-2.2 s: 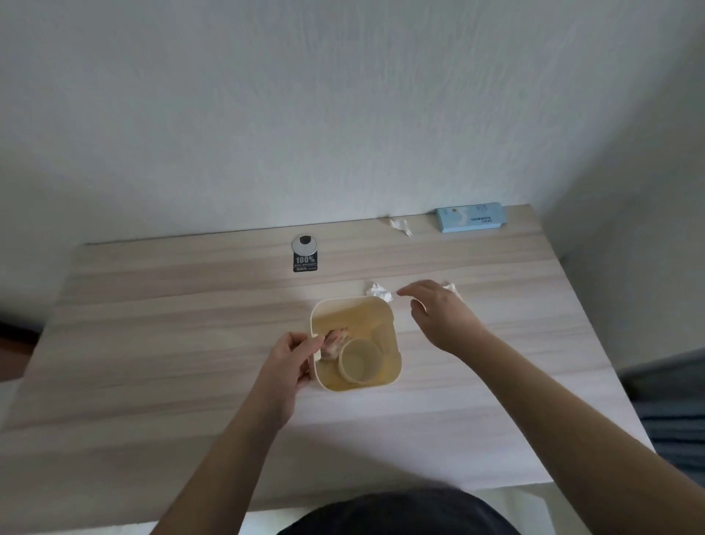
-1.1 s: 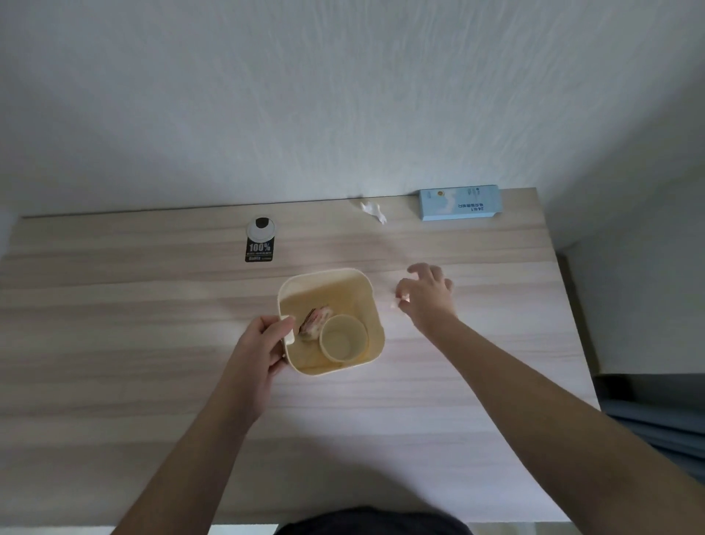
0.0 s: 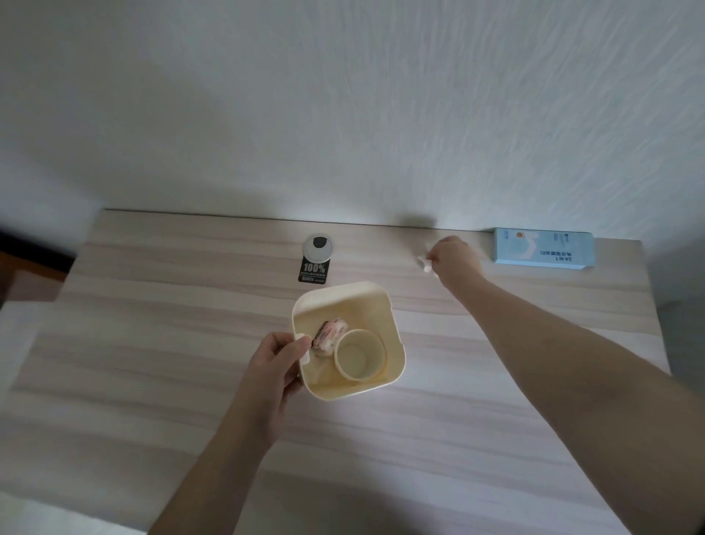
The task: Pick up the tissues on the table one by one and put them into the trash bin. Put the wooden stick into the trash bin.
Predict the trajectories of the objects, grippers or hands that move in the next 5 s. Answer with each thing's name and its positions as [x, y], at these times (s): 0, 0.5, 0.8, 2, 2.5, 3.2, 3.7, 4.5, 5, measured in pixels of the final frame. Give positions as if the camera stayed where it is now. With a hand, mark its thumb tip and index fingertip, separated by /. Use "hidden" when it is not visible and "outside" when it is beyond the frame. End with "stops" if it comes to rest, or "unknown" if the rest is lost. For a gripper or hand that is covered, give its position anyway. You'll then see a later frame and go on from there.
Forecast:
small cream plastic trash bin: [349, 340] [359, 355] [380, 380] [416, 466] [499, 443] [545, 369] [536, 354] [545, 387] [553, 445]
twisted white tissue: [425, 264] [443, 316] [375, 374] hidden hidden hidden hidden hidden hidden
light blue tissue box: [543, 248] [543, 248] [543, 248] [543, 248] [543, 248] [543, 248] [546, 248] [599, 284] outside
left hand: [305, 343]/[299, 348] [318, 352]/[309, 357] [352, 374]/[339, 374] [363, 443]/[365, 431] [445, 425]/[450, 417] [493, 366]/[488, 378] [493, 363]/[483, 367] [502, 390]/[483, 390] [512, 436]/[487, 433]
right hand: [437, 264]/[429, 262] [435, 313]/[426, 303] [392, 373]/[385, 368] [541, 510]/[593, 460] [655, 444]/[681, 401] [643, 300]/[636, 283] [589, 264]/[585, 262] [644, 296]/[643, 293] outside

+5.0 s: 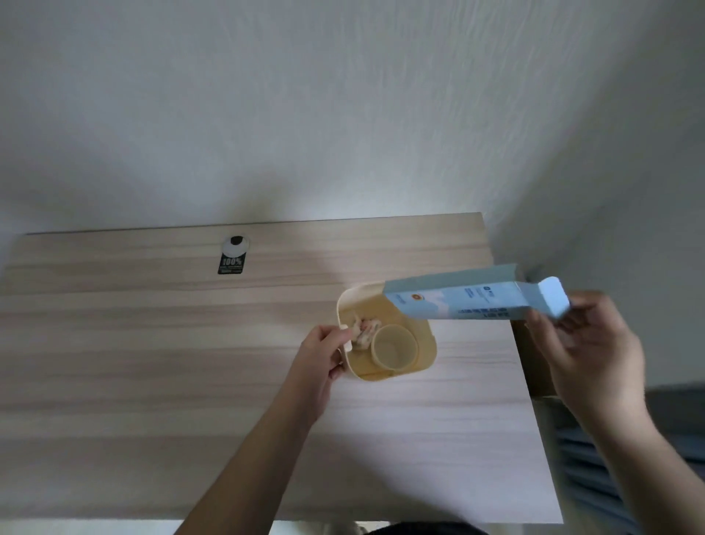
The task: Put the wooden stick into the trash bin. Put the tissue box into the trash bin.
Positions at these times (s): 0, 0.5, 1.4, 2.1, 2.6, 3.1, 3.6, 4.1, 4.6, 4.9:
small cream plastic trash bin: [386, 334] [336, 406] [288, 484] [330, 508] outside outside outside outside outside outside
light blue tissue box: [463, 296] [334, 385] [280, 440] [318, 475] [426, 514] outside outside outside outside outside
left hand: [355, 331]/[344, 337] [296, 403]/[295, 400] [244, 475]/[242, 470] [284, 496]/[278, 490] outside outside outside outside outside outside
right hand: [530, 314]/[545, 305] [355, 390]/[357, 391] [308, 455]/[288, 437] [348, 497]/[338, 482] outside outside outside outside outside outside

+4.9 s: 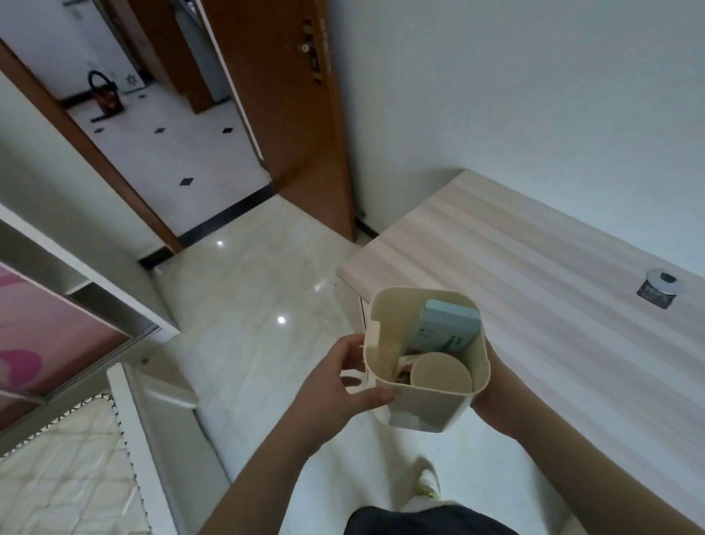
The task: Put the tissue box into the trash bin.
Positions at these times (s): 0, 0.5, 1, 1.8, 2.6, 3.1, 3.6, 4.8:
small cream plastic trash bin: [426, 355] [350, 248] [162, 194] [201, 107] [264, 71] [285, 63] [363, 78] [467, 109]
light blue tissue box: [445, 328] [365, 211] [156, 159] [199, 79] [259, 55] [279, 51] [360, 66] [464, 103]
left hand: [395, 390]/[377, 341] [327, 298]/[316, 274] [167, 235]/[175, 229] [235, 178]/[214, 147] [272, 126]/[276, 104] [291, 118]/[304, 92] [355, 123]/[376, 103] [443, 144]/[474, 134]
right hand: [460, 333]/[424, 330] [403, 248]/[380, 249] [247, 223]/[240, 202] [258, 149]/[260, 135] [301, 114]/[308, 102] [313, 104]/[320, 91] [384, 125]/[391, 108] [460, 163]/[482, 152]

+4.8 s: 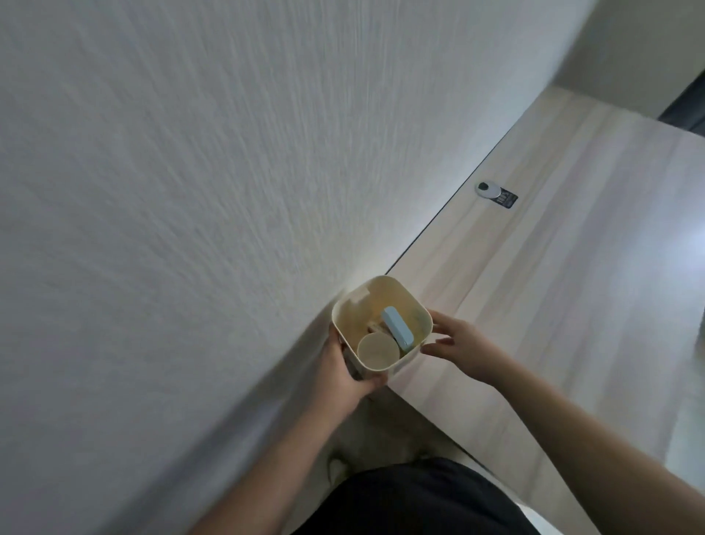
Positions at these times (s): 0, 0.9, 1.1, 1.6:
small cream plastic trash bin: [381, 325] [425, 274] stops
light blue tissue box: [398, 329] [449, 265] stops
left hand: [396, 376]/[351, 318] [400, 332]/[372, 308] [369, 315]/[383, 309] [360, 306]/[373, 301]
right hand: [421, 346]/[408, 311] [454, 305]/[449, 299] [451, 300]/[445, 297] [443, 280]/[436, 278]

